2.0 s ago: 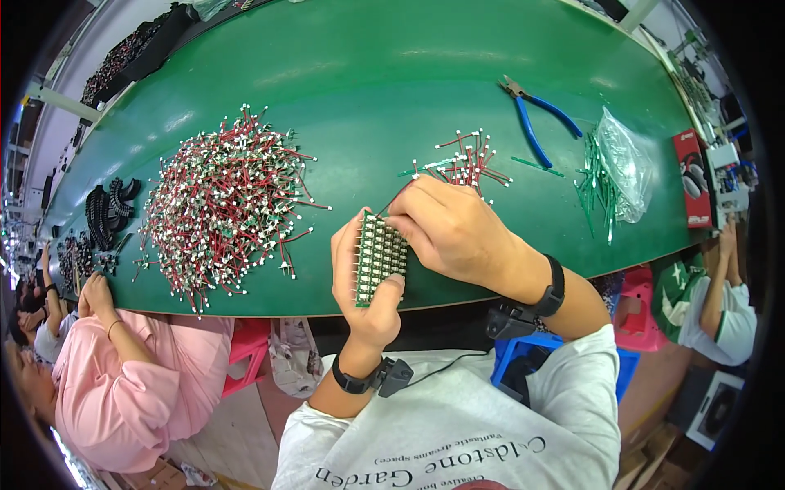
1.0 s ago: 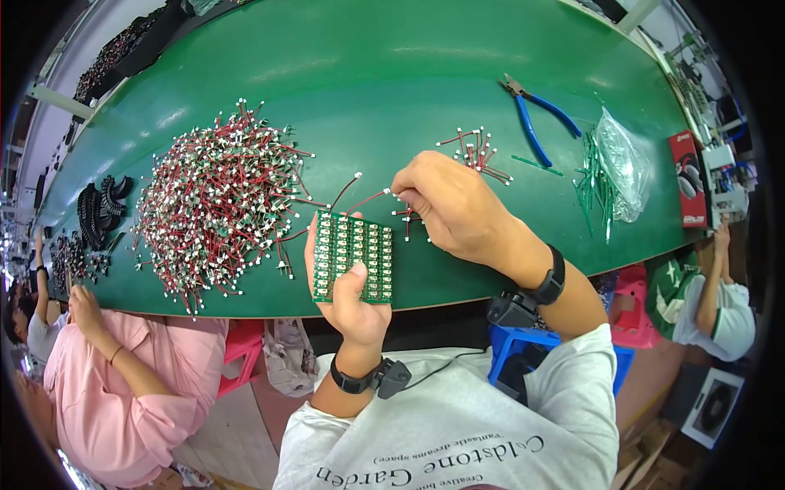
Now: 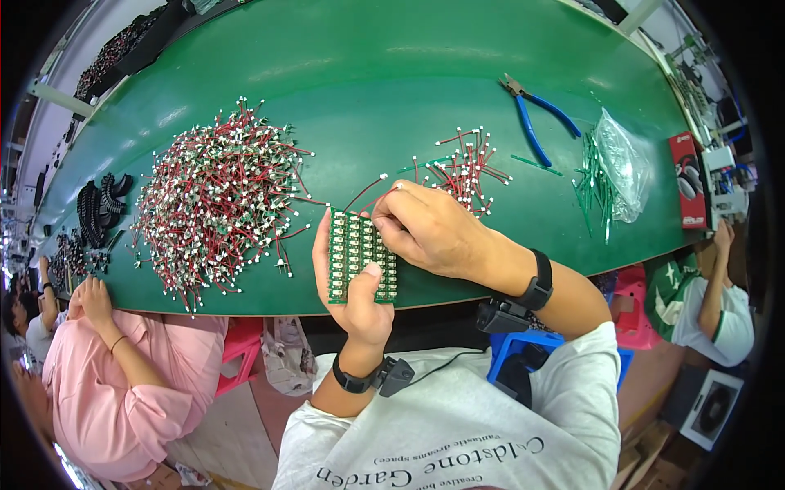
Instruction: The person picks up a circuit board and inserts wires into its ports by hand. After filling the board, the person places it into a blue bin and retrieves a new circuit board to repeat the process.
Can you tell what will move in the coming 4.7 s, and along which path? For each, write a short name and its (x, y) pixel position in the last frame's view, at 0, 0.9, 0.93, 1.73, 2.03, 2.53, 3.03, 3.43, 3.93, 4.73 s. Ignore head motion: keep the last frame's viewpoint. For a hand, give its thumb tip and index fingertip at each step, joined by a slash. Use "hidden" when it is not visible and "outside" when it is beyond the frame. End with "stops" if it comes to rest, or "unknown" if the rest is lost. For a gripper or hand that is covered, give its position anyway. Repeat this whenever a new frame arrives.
green circuit board with white ports: (362, 257) (365, 258) (365, 259) (367, 257) (366, 255) (371, 252) (351, 260) (358, 255) (376, 260) (384, 263)
red wire with white plugs: (378, 211) (381, 200) (382, 200) (386, 201) (387, 200) (395, 196) (375, 203) (385, 203) hidden hidden
left hand: (371, 271)/(332, 210) (374, 269)/(333, 210) (375, 269)/(333, 210) (383, 269)/(337, 210) (380, 266)/(340, 209) (386, 267)/(349, 208) (355, 273)/(312, 219) (364, 271)/(326, 212) (387, 284)/(355, 214) (395, 281)/(363, 214)
right hand: (386, 222)/(390, 216) (386, 220)/(396, 214) (386, 220)/(396, 214) (388, 225)/(389, 217) (390, 221)/(389, 214) (390, 219)/(386, 209) (412, 232)/(406, 220) (409, 238)/(401, 227) (392, 227)/(394, 218) (405, 236)/(401, 228)

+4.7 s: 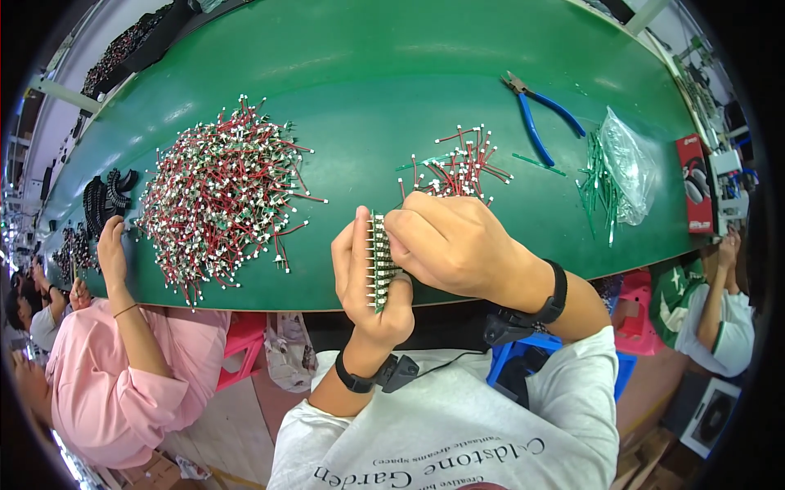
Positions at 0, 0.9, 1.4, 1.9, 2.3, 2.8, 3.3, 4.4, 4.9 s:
green circuit board with white ports: (380, 261) (342, 263) (337, 253) (351, 255) (355, 257) (355, 258) (360, 259) (336, 258) (331, 256)
red wire with white plugs: hidden hidden (383, 203) (372, 209) (377, 214) (380, 225) (380, 233) (360, 216) (351, 212)
left hand: (391, 279)/(359, 211) (359, 282)/(312, 217) (346, 270)/(307, 205) (363, 274)/(329, 209) (369, 275)/(331, 208) (370, 275)/(333, 211) (374, 276)/(338, 211) (347, 275)/(304, 211) (342, 274)/(298, 211)
right hand: (401, 233)/(396, 225) (410, 205)/(408, 185) (396, 205)/(396, 195) (373, 231)/(369, 219) (371, 229)/(373, 217) (375, 231)/(377, 224) (378, 227)/(379, 223) (414, 184)/(415, 176) (392, 221)/(389, 213)

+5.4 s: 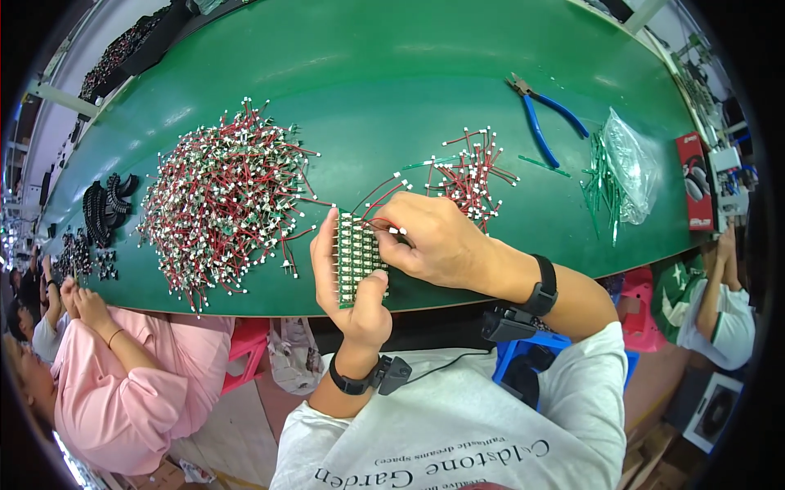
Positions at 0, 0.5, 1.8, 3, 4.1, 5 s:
green circuit board with white ports: (359, 260) (361, 261) (345, 257) (361, 264) (370, 260) (335, 265)
red wire with white plugs: (383, 197) (386, 199) (352, 192) hidden hidden (338, 197)
red wire with white plugs: (383, 224) hidden (363, 217) hidden hidden (364, 217)
left hand: (371, 277)/(331, 213) (377, 279)/(338, 216) (355, 270)/(309, 215) (375, 276)/(335, 219) (377, 272)/(339, 213) (346, 278)/(296, 219)
right hand: (383, 236)/(382, 224) (385, 238)/(389, 233) (394, 203)/(386, 195) (374, 242)/(370, 233) (384, 239)/(388, 235) (421, 166)/(416, 159)

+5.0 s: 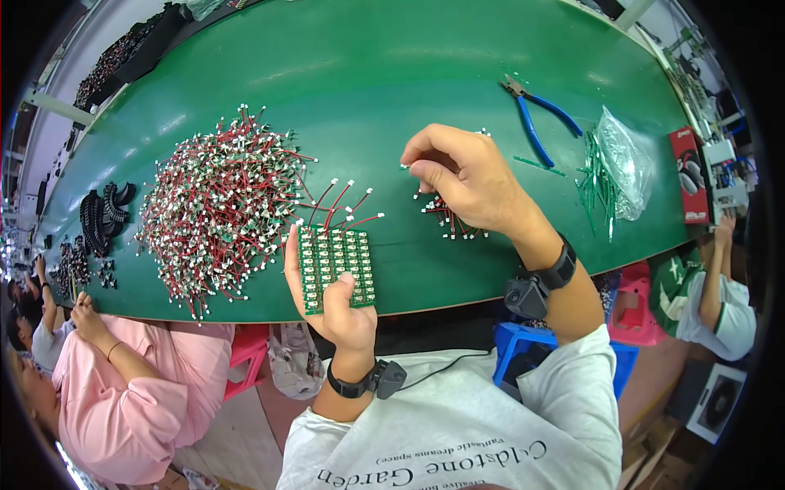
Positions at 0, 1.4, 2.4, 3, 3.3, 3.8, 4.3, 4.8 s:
green circuit board with white ports: (336, 269) (349, 261) (354, 265) (329, 263) (336, 256) (343, 255) stops
red wire with white plugs: (337, 202) (370, 197) hidden (329, 195) hidden hidden hidden hidden
red wire with white plugs: hidden hidden hidden (391, 208) (368, 221) (372, 218) (379, 221) (378, 230)
left hand: (347, 283)/(295, 225) (366, 275)/(322, 219) (366, 282)/(315, 222) (339, 276)/(290, 225) (347, 271)/(298, 217) (363, 269)/(335, 223) (366, 266)/(354, 233) (366, 263)/(362, 240)
right hand: (419, 169)/(414, 163) (367, 245)/(366, 238) (382, 222)/(376, 211) (395, 218)/(389, 207) (374, 245)/(372, 235) (374, 239)/(369, 228) stops

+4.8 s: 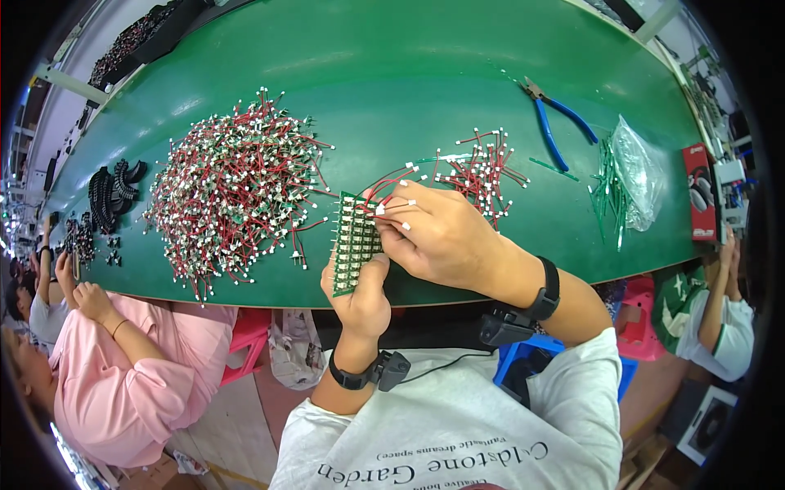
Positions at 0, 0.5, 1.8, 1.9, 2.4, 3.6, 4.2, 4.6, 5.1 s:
green circuit board with white ports: (356, 243) (360, 241) (339, 242) (339, 241) (350, 230) (282, 211) (328, 219) (342, 221) (351, 224)
red wire with white plugs: hidden hidden (447, 143) (443, 143) (391, 249) hidden (384, 232) (376, 218) (384, 220)
left hand: (375, 254)/(373, 230) (379, 256)/(382, 242) (359, 258)/(331, 199) (360, 256)/(328, 197) (372, 244)/(321, 188) (290, 212)/(299, 208) (352, 231)/(332, 191) (366, 227)/(322, 181) (371, 228)/(333, 182)
right hand: (387, 230)/(385, 219) (395, 229)/(394, 219) (447, 145)/(448, 144) (443, 148)/(443, 147) (384, 246)/(384, 242) (380, 215)/(397, 208) (375, 232)/(379, 226) (362, 219)/(364, 212) (369, 217)/(374, 212)

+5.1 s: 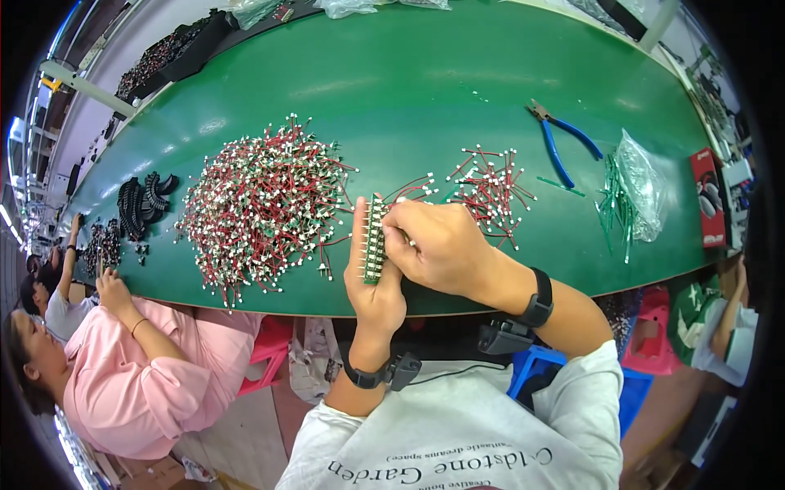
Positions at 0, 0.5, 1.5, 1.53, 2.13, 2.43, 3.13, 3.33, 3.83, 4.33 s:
green circuit board with white ports: (374, 239) (387, 245) (351, 244) (351, 243) (365, 242) (369, 242) (380, 239) (372, 242) (349, 249) (338, 249)
red wire with white plugs: (404, 235) (398, 236) (387, 237) (386, 238) (395, 226) (400, 226) (415, 215) (400, 217) (377, 207) hidden
left hand: (392, 243)/(358, 201) (399, 246)/(370, 202) (369, 254)/(340, 213) (369, 254)/(341, 214) (385, 255)/(349, 206) (388, 252)/(355, 207) (398, 248)/(368, 201) (388, 255)/(360, 205) (368, 257)/(341, 214) (358, 260)/(338, 218)
right hand: (390, 232)/(394, 228) (405, 233)/(415, 236) (409, 236)/(388, 223) (407, 240)/(386, 227) (393, 239)/(393, 230) (390, 239)/(392, 231) (402, 233)/(407, 227) (396, 230)/(398, 219) (454, 148)/(457, 139) (456, 127)/(461, 122)

